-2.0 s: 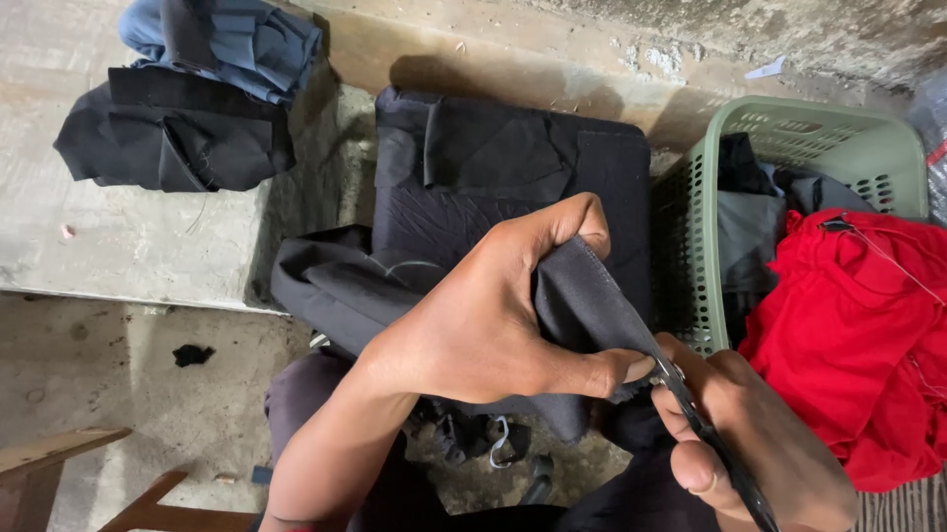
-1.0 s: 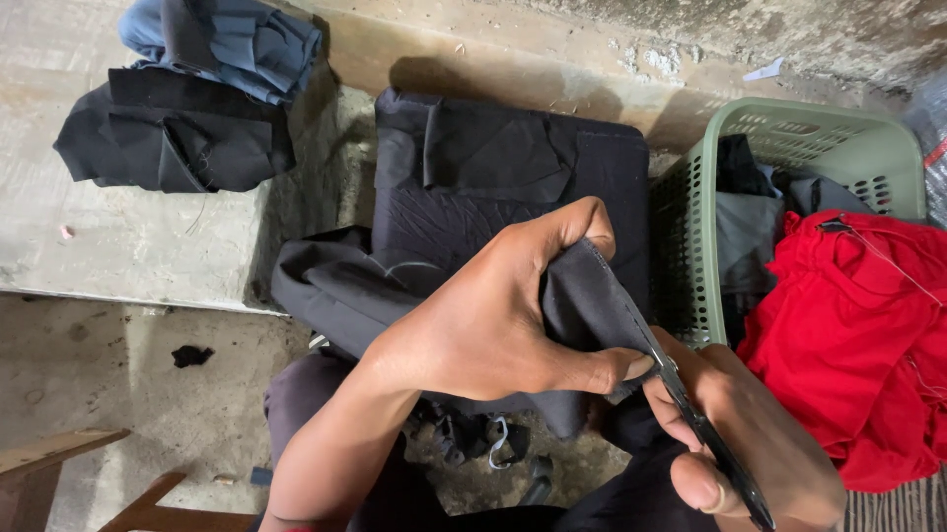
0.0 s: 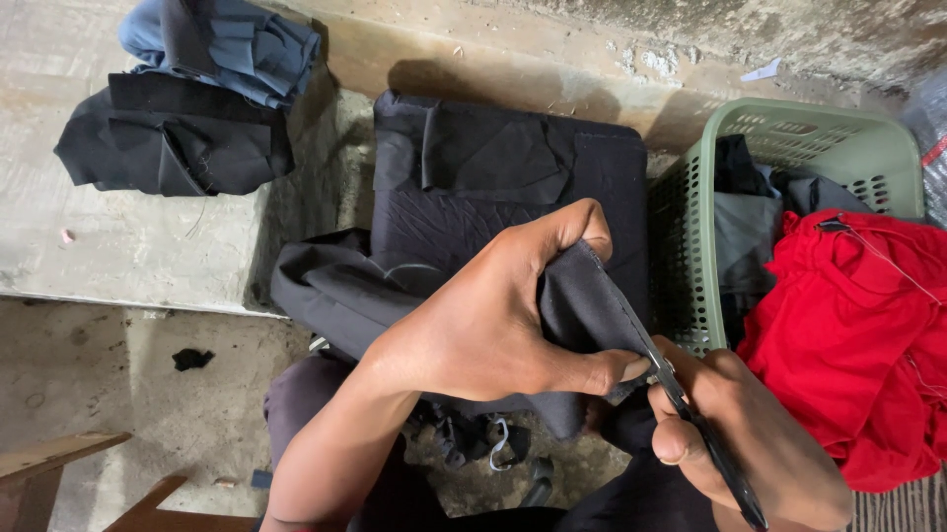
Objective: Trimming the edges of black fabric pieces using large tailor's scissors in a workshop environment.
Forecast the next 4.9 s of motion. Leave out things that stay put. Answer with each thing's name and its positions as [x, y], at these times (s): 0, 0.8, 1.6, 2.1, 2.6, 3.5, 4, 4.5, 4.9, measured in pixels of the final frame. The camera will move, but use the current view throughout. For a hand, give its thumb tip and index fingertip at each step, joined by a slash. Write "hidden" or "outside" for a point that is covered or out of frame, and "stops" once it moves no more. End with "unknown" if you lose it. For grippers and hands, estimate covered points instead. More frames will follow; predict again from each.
large black-handled tailor's scissors: [666, 377] [676, 373] [787, 317] [786, 311] [813, 302] [829, 279] [940, 306] outside [946, 323]
long black fabric piece: [571, 307] [568, 309] [591, 315] [597, 312] [582, 286] [590, 281] [582, 319] [539, 390] [567, 374]
left hand: [643, 368]/[579, 284] [638, 362]/[559, 277] [651, 366]/[598, 302] [653, 359]/[605, 297] [661, 334]/[585, 266] [674, 343]/[621, 259] [584, 275]/[524, 285] [579, 380]/[577, 383] [564, 368]/[543, 342]
right hand: [662, 402]/[649, 408] [678, 455]/[687, 425] [629, 341]/[659, 320] [636, 327]/[701, 283] [669, 330]/[725, 282] [690, 295]/[734, 250] [760, 322]/[812, 269] [780, 343]/[821, 276] [782, 361]/[824, 295]

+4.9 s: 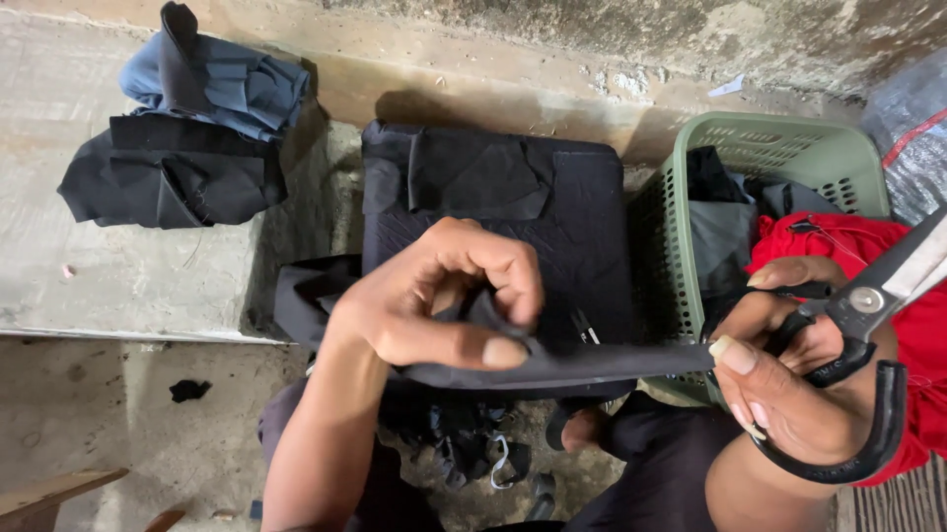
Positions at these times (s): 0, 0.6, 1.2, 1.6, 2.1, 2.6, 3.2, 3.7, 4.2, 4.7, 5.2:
large black-handled tailor's scissors: [864, 301] [897, 280] [920, 268] [912, 264] [856, 310] [721, 331] [657, 398] [656, 397] [647, 382] [651, 380] [661, 386]
long black fabric piece: [536, 366] [515, 342] [536, 325] [534, 303] [530, 282] [518, 305] stops
left hand: [524, 355]/[508, 335] [512, 262]/[527, 342] [547, 289]/[560, 199] [510, 228]/[491, 245] [606, 317]/[474, 249] [585, 342]/[480, 262] [587, 346]/[492, 272] stops
right hand: [733, 347]/[763, 284] [774, 327]/[788, 264] [786, 304]/[805, 246] [776, 298]/[803, 247] [713, 327]/[753, 286] [728, 336]/[677, 296] [659, 468]/[557, 347] [658, 453]/[563, 337] [660, 448]/[546, 385] [661, 445]/[551, 349] [665, 483]/[601, 365]

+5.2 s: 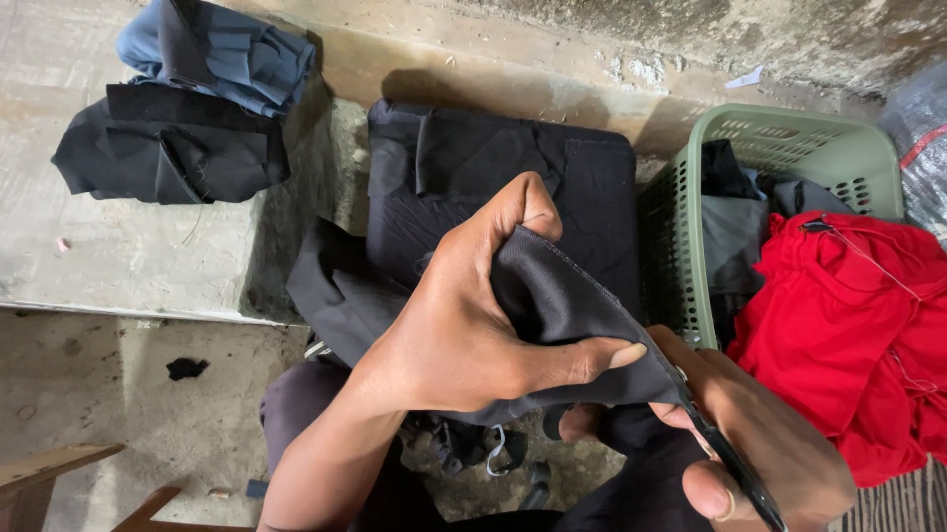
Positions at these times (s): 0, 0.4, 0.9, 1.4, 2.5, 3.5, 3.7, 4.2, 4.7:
right hand: [691, 492]/[616, 363] [659, 463]/[628, 391] [693, 462]/[644, 401] [673, 447]/[657, 411] [724, 479]/[569, 342] [685, 433]/[644, 407] [691, 431]/[647, 408] [672, 445]/[642, 410] [677, 442]/[673, 422]

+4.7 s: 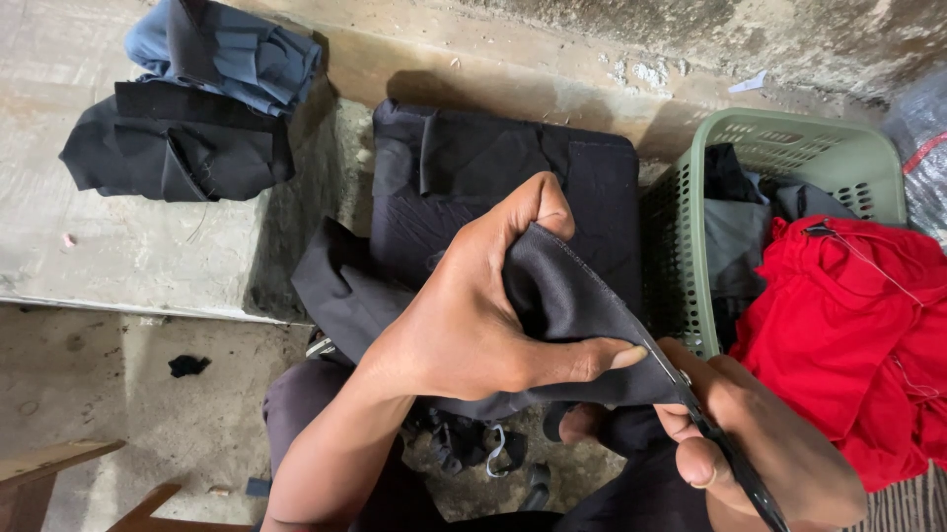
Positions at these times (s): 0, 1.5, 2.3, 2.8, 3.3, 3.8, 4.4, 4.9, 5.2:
large black-handled tailor's scissors: [684, 389] [678, 385] [677, 385] [673, 381] [673, 383] [671, 381] [687, 366] [755, 301] [821, 299]
long black fabric piece: [556, 301] [560, 304] [558, 302] [563, 306] [564, 307] [564, 305] [557, 292] [550, 273] [544, 265]
left hand: [634, 351]/[533, 261] [636, 355]/[536, 260] [633, 357]/[537, 260] [633, 362]/[540, 270] [632, 361]/[539, 268] [634, 358]/[541, 267] [634, 346]/[541, 254] [633, 305]/[531, 238] [618, 276]/[525, 252]
right hand: [677, 442]/[673, 422] [676, 424]/[656, 414] [673, 441]/[659, 412] [681, 450]/[593, 356] [651, 420]/[593, 360] [662, 429]/[641, 410] [667, 405]/[681, 412] [662, 336]/[681, 282] [697, 309]/[722, 295]

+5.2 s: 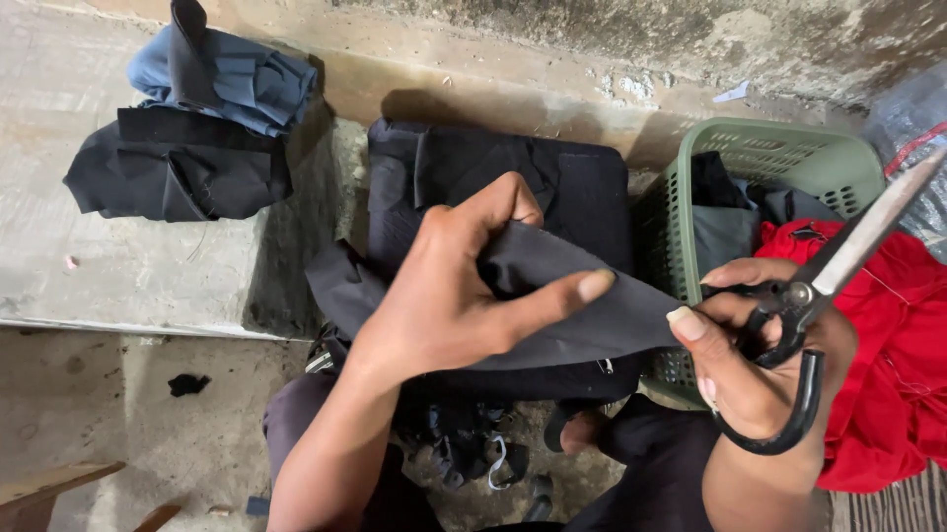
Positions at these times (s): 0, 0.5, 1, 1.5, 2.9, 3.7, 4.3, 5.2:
large black-handled tailor's scissors: [798, 297] [844, 319] [826, 369] [705, 377] [657, 399] [649, 394] stops
long black fabric piece: [533, 272] [531, 298] [537, 310] [541, 333] [536, 319] stops
left hand: [599, 280]/[511, 259] [597, 317]/[507, 294] [627, 343]/[513, 307] [617, 375]/[522, 321] [611, 364]/[520, 309] stops
right hand: [682, 310]/[706, 296] [715, 326]/[729, 338] [701, 372]/[719, 371] [733, 473]/[624, 314] [652, 443]/[560, 382] [640, 448]/[557, 366] [670, 455]/[592, 388] [661, 447]/[589, 397]

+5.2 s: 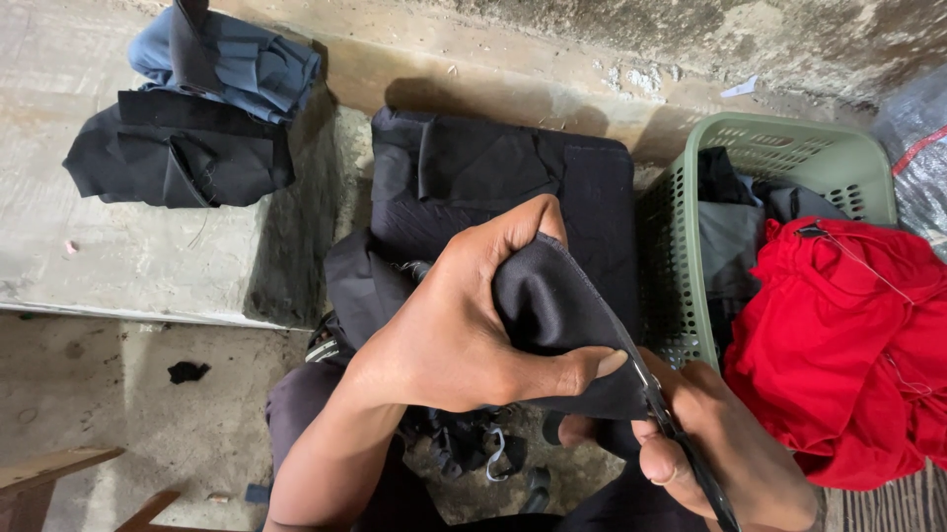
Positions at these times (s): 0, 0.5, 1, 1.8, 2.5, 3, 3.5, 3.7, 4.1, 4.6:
long black fabric piece: [547, 307] [548, 311] [547, 311] [557, 309] [572, 317] stops
left hand: [618, 354]/[526, 292] [616, 360]/[530, 297] [612, 360]/[525, 298] [622, 358]/[538, 296] [628, 371]/[561, 302] stops
right hand: [664, 442]/[591, 390] [650, 431]/[602, 387] [622, 423]/[575, 389] [666, 448]/[567, 358] [614, 414]/[570, 374] [677, 454]/[563, 362] [677, 457]/[566, 347] [672, 453]/[564, 359] [623, 347]/[570, 362] [664, 442]/[565, 373]

